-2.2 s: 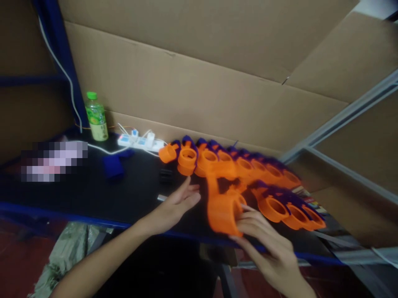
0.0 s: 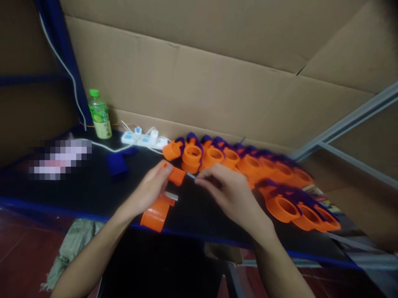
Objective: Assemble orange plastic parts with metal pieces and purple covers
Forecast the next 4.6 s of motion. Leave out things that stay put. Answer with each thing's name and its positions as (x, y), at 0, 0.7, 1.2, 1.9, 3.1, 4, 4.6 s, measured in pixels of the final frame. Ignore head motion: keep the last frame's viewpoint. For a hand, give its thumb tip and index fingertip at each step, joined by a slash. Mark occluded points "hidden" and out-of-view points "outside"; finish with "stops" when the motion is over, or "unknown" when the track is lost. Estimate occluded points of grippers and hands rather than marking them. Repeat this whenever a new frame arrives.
orange plastic ring frame: (160, 201) (169, 207) (157, 198) (141, 187) (153, 183) (157, 185) (159, 187)
small metal blade: (191, 175) (184, 172) (174, 165) hidden hidden hidden hidden
small black plastic strip: hidden hidden hidden (172, 177) (149, 154) (158, 155) (156, 158)
left hand: (172, 164)/(172, 177) (179, 169)/(181, 181) unknown
right hand: (199, 178)/(200, 184) (193, 172)/(196, 176) (176, 164)/(179, 169) (177, 180)/(172, 176) (158, 155)/(157, 150) (168, 158)/(169, 151) (165, 160)/(168, 159)

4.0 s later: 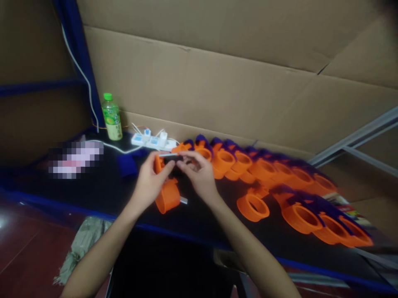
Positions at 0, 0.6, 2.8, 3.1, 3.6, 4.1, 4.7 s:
orange plastic ring frame: (166, 188) (168, 190) (158, 186) (162, 185) (156, 196) (156, 203) (159, 206)
small purple roller: hidden hidden hidden (168, 149) (171, 164) (176, 173) (174, 172)
left hand: (175, 161)/(169, 155) (171, 161)/(167, 155) (148, 144)/(152, 158) (149, 145)/(154, 157) (160, 150)/(161, 167) (168, 158)/(164, 168) (173, 162)/(168, 166)
right hand: (179, 161)/(179, 154) (176, 163)/(178, 163) unknown

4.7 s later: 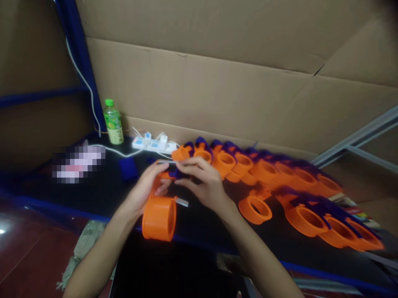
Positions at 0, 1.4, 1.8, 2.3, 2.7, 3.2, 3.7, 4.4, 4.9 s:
orange plastic ring frame: (159, 209) (158, 194) (150, 189) (156, 194) (153, 187) (156, 185) (161, 188) (164, 193) (168, 198)
small purple roller: (173, 175) (160, 162) (155, 157) (159, 158) (154, 153) (148, 152) (152, 154) (155, 158) hidden
purple plastic cover: (128, 168) (128, 168) hidden hidden hidden (171, 163) (173, 166) (172, 171) (169, 168)
left hand: (172, 165)/(168, 169) (165, 159)/(164, 151) (151, 153)/(143, 150) (156, 153)/(153, 157) (150, 150)/(147, 153) (143, 147)/(142, 150) (147, 151)/(145, 152) (150, 155)/(148, 150) (154, 161)/(154, 154)
right hand: (178, 180)/(175, 166) (167, 169)/(161, 153) unknown

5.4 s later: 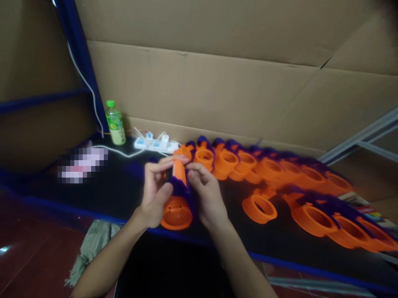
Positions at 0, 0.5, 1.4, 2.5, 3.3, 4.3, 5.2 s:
orange plastic ring frame: (177, 201) (181, 205) (310, 234) (293, 214) stops
orange plastic ring frame: (259, 206) (259, 206) (259, 206) (262, 207) (188, 198) (166, 199) (165, 203)
small metal blade: (182, 201) (182, 201) (182, 201) (182, 201) hidden (199, 175) (201, 179)
purple plastic cover: (183, 190) (187, 198) (318, 206) (296, 197) stops
left hand: (170, 184)/(171, 169) (173, 191)/(175, 175) (188, 174)/(187, 165) (186, 174)/(190, 176) (176, 163)/(185, 168) (174, 165)/(177, 163) (174, 165)/(181, 165)
right hand: (187, 171)/(187, 169) (188, 176)/(188, 180) (288, 235)/(327, 217) (263, 222)/(263, 213) (195, 224)/(195, 217) (204, 174)/(203, 177) (205, 177)/(203, 180)

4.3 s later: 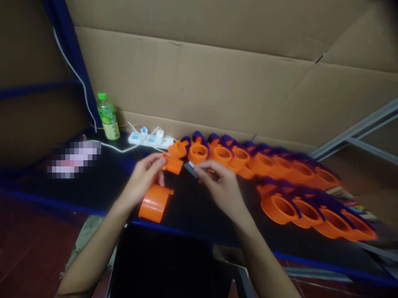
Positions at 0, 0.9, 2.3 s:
small metal blade: (191, 169) (192, 172) (175, 160)
left hand: (166, 159)/(170, 157) (167, 159)/(174, 159) (175, 165)/(176, 160)
right hand: (196, 168)/(196, 171) (197, 170)/(196, 174) (177, 156)/(178, 161)

